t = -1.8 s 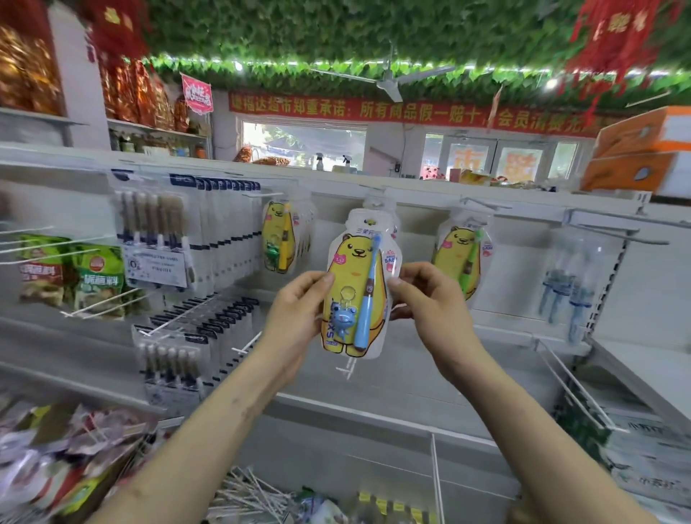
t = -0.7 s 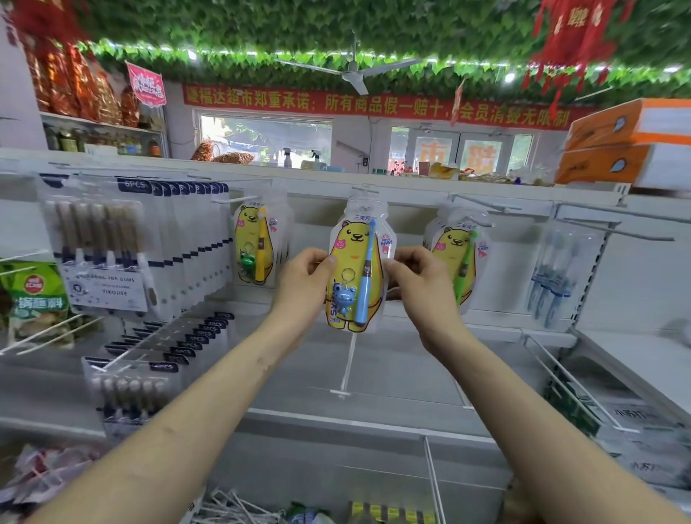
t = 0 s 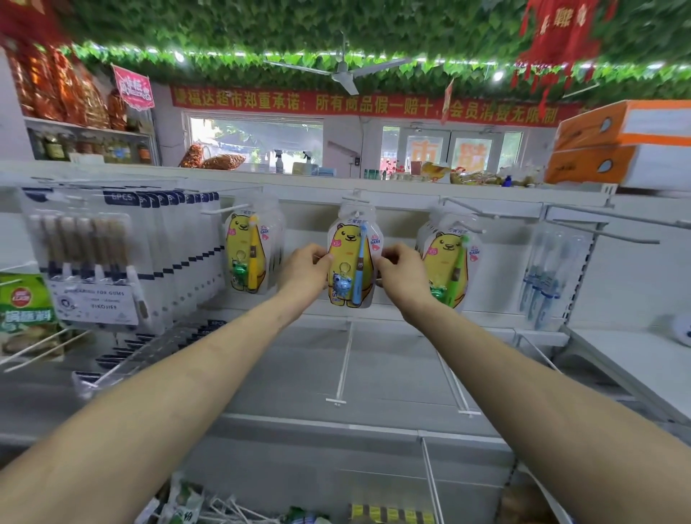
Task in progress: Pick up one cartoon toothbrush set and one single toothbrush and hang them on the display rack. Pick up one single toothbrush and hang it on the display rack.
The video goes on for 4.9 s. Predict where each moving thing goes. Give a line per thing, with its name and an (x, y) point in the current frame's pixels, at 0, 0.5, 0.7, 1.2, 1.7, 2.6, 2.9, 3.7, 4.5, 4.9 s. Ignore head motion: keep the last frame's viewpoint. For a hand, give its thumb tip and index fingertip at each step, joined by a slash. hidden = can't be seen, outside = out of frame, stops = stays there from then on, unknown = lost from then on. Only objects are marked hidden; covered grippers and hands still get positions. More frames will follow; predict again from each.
left hand: (330, 253)/(332, 256) (404, 361)/(390, 328) (545, 426)/(527, 371) outside unknown
right hand: (375, 254)/(374, 256) (445, 371)/(440, 353) (587, 443)/(580, 405) outside unknown

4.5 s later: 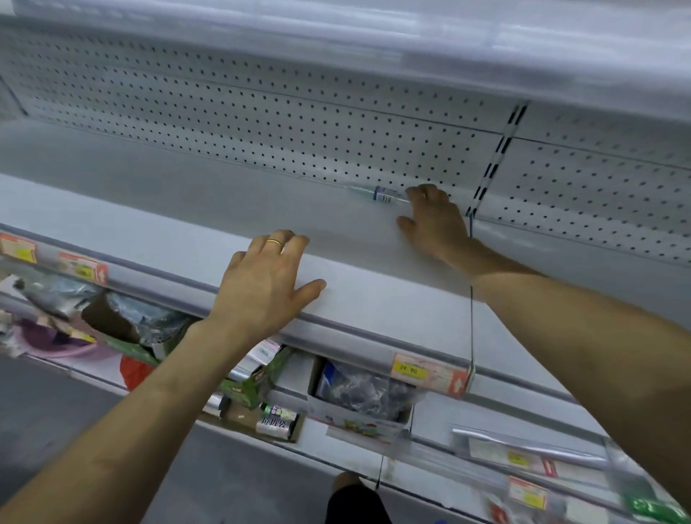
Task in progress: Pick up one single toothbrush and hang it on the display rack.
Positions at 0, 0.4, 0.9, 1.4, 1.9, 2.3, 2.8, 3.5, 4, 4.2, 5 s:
single teal toothbrush in clear case: (393, 198) (389, 203) (367, 282) (489, 475) hidden hidden hidden hidden hidden hidden hidden
left hand: (322, 277)/(303, 240) (335, 275)/(315, 241) (318, 318)/(316, 263) (415, 505)/(429, 438) unknown
right hand: (401, 219)/(412, 192) (416, 221)/(409, 205) (404, 286)/(400, 263) (543, 467)/(567, 404) unknown

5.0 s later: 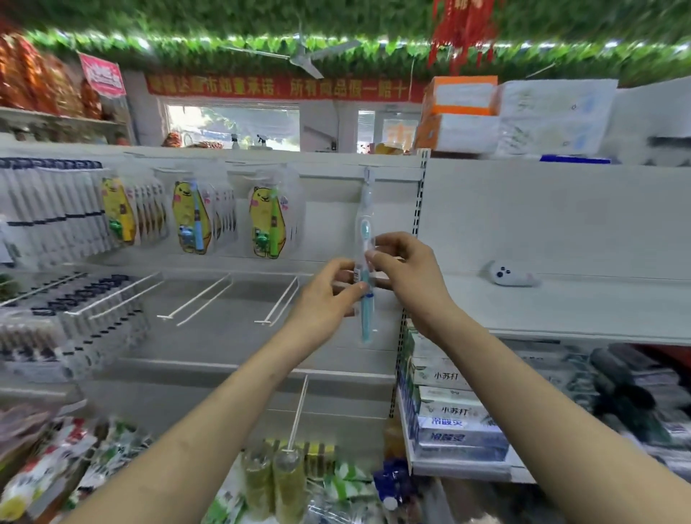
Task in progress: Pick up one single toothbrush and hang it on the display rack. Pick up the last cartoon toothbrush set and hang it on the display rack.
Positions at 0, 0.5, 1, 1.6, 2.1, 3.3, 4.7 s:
single teal toothbrush in clear case: (367, 279) (368, 246) (366, 247) (366, 231) (367, 231) hidden hidden
left hand: (364, 282)/(363, 267) (364, 242)/(360, 228) (360, 246)/(360, 233) (364, 236)/(362, 228) (362, 233)/(363, 226) outside unknown
right hand: (373, 252)/(373, 243) (374, 214)/(375, 211) (372, 220)/(374, 218) (371, 217)/(372, 218) (373, 220)/(374, 221) outside unknown

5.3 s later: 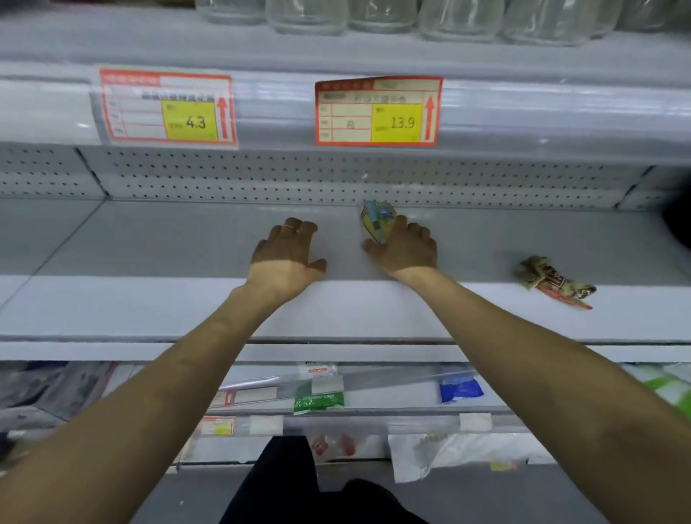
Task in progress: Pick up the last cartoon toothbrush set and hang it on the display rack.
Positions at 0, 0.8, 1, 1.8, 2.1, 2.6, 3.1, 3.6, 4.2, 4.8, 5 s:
yellow bear toothbrush set with blue brush: (379, 221) (357, 265) (356, 269) (398, 263) (590, 301) hidden hidden hidden hidden hidden hidden
left hand: (323, 262)/(311, 227) (353, 285)/(344, 237) (346, 289)/(336, 243) (378, 270)/(378, 270) (520, 316)/(523, 325) outside unknown
right hand: (365, 240)/(398, 228) (372, 294)/(352, 245) (375, 298)/(357, 248) (431, 270)/(436, 258) (623, 320)/(630, 309) unknown

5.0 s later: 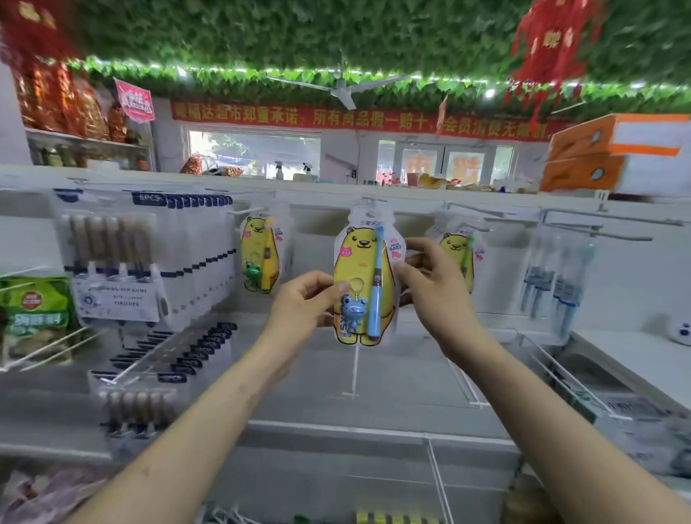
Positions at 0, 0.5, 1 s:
yellow bear toothbrush set with blue brush: (366, 278) (365, 269) (365, 260)
left hand: (345, 285)/(345, 292) (345, 277)/(344, 284) (347, 268)/(345, 275)
right hand: (399, 259)/(396, 245) (392, 256)/(394, 250) (387, 250)/(391, 254)

